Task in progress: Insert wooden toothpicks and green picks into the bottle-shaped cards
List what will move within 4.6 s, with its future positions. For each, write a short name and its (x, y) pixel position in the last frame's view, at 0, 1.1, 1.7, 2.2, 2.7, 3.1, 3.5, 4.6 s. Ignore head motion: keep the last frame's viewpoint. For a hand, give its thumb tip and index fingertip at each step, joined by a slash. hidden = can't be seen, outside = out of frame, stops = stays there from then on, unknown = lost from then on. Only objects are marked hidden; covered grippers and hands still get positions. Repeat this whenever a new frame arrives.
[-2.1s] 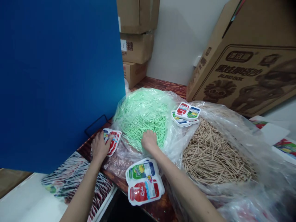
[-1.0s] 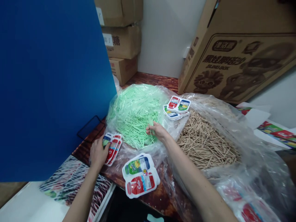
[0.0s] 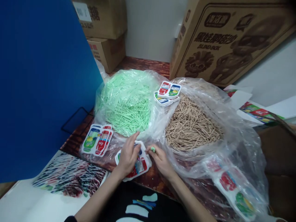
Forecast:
bottle-shaped soda card pouch: (135, 162) (135, 162) (135, 162) (134, 161) (131, 157) (132, 152) (133, 148) (154, 148)
bunch of green picks: (153, 150) (151, 153) (155, 152) (155, 153) (155, 153) (155, 153) (155, 152) (156, 132)
left hand: (139, 145)/(141, 134) (98, 137)/(103, 130) (114, 133)/(116, 131) (131, 149)/(128, 147) (129, 145)/(128, 147) (128, 143)/(128, 145) (126, 141)/(126, 142) (146, 140)/(149, 140)
right hand: (149, 150)/(147, 153) (149, 153)/(147, 156) (152, 152)/(148, 154) (153, 153)/(149, 155) (152, 152)/(149, 155) (153, 153)/(149, 155) (152, 152)/(149, 155) (158, 139)/(155, 129)

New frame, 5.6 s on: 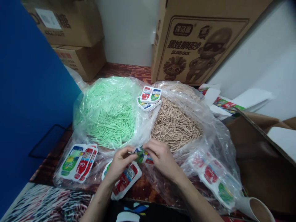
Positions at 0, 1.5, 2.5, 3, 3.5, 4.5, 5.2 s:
bottle-shaped soda card pouch: (143, 155) (140, 160) (163, 173) (139, 163) (151, 168) (121, 163) (125, 164)
bunch of wooden toothpicks: hidden hidden (174, 133) (179, 135) (169, 146) (149, 165) (150, 165)
left hand: (137, 156)/(136, 155) (143, 158)/(141, 160) (166, 175)/(169, 174) (142, 161)/(139, 163) (154, 169)/(155, 164) (125, 162)/(123, 159) (127, 163)/(126, 164)
right hand: (145, 148)/(140, 152) (171, 146)/(169, 145) (172, 134)/(171, 133) (177, 134)/(175, 134) (146, 164)/(145, 166) stops

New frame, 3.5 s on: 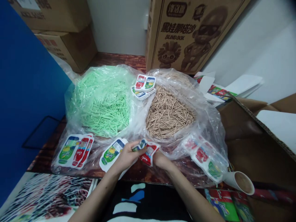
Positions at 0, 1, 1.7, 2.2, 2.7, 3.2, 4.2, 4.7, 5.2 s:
bottle-shaped soda card pouch: (145, 150) (117, 149) (121, 149) (130, 153) (132, 154) (132, 155) (126, 145) (122, 149) (70, 151)
bunch of wooden toothpicks: (163, 130) (145, 150) (146, 149) (142, 133) (141, 139) (143, 136) (131, 139) hidden hidden
left hand: (148, 151)/(150, 147) (121, 147)/(119, 145) (123, 149)/(121, 149) (132, 153)/(131, 154) (134, 153)/(133, 153) (134, 154)/(131, 157) (128, 144)/(128, 143) (122, 149)/(122, 148) (69, 148)/(66, 145)
right hand: (141, 148)/(140, 150) (143, 151)/(139, 152) (142, 150)/(139, 152) (144, 126)/(144, 126) (143, 130)/(143, 130) (143, 129)/(143, 129) (138, 141)/(133, 142) (129, 147)/(124, 149) (122, 152)/(120, 155)

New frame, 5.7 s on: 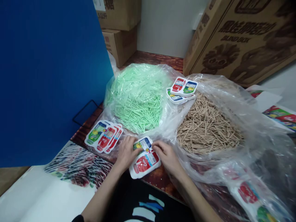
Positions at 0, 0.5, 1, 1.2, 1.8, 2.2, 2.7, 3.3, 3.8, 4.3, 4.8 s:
bottle-shaped soda card pouch: (144, 157) (144, 156) (142, 155) (141, 155) (141, 155) (142, 154) (143, 154) (148, 154) (147, 151) (145, 149) (147, 145)
bunch of green picks: hidden hidden hidden hidden hidden (150, 111) (159, 120) (172, 155) (169, 156) stops
left hand: (140, 147)/(138, 143) (139, 143)/(139, 147) (138, 143)/(139, 142) (139, 143)/(139, 142) (138, 142)/(139, 142) (138, 142)/(139, 142) (139, 142)/(139, 142) (139, 143)/(139, 141) (137, 140)/(136, 143) (140, 141)/(138, 138) (138, 138)/(138, 141)
right hand: (155, 147)/(152, 148) (157, 126)/(154, 127) (152, 119)/(149, 115) (153, 117)/(153, 116) (146, 119)/(148, 119) (150, 110)/(149, 113) (159, 117)/(159, 117) (168, 154)/(164, 154) (165, 155)/(161, 156) stops

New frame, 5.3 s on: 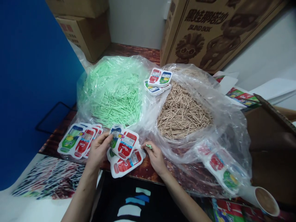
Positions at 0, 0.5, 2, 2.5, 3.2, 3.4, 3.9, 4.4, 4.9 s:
bottle-shaped soda card pouch: (122, 141) (123, 142) (148, 151) (152, 145) (158, 151) (159, 153) (150, 140) (153, 148) (151, 150)
bunch of green picks: (149, 146) (149, 146) (149, 130) (152, 128) (151, 134) (152, 135) hidden hidden hidden
left hand: (113, 137)/(114, 135) (114, 137)/(114, 135) (138, 141)/(140, 139) (142, 136)/(142, 133) (150, 140)/(150, 134) (152, 148)/(153, 138) (146, 140)/(148, 138) (153, 145)/(151, 150) (155, 151)/(153, 152)
right hand: (145, 147)/(142, 149) (145, 147)/(142, 148) (150, 131)/(147, 123) (158, 127)/(157, 130) (157, 133)/(154, 132) (159, 133)/(154, 131) (163, 138)/(160, 143) (157, 139)/(162, 148) (158, 146)/(158, 151)

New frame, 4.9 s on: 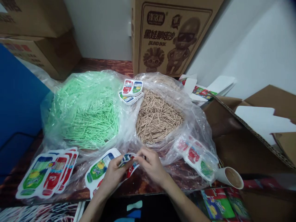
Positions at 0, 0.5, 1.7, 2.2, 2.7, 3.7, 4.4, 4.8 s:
bottle-shaped soda card pouch: (129, 162) (122, 157) (115, 158) (117, 157) (117, 156) (119, 157) stops
bunch of wooden toothpicks: hidden hidden hidden hidden (156, 127) (154, 145) (150, 146) (146, 152)
left hand: (133, 162)/(133, 163) (125, 157)/(123, 158) (119, 160)/(118, 158) (120, 158)/(118, 157) (122, 157)/(121, 156) (124, 158)/(123, 154) (123, 159)/(122, 158) (126, 159)/(125, 158)
right hand: (135, 156)/(136, 161) (168, 135)/(163, 135) (158, 139)/(152, 135) (157, 135)/(156, 137) (157, 130)/(158, 133) (151, 139)/(149, 140) (147, 147)/(146, 147) (143, 152)/(142, 153)

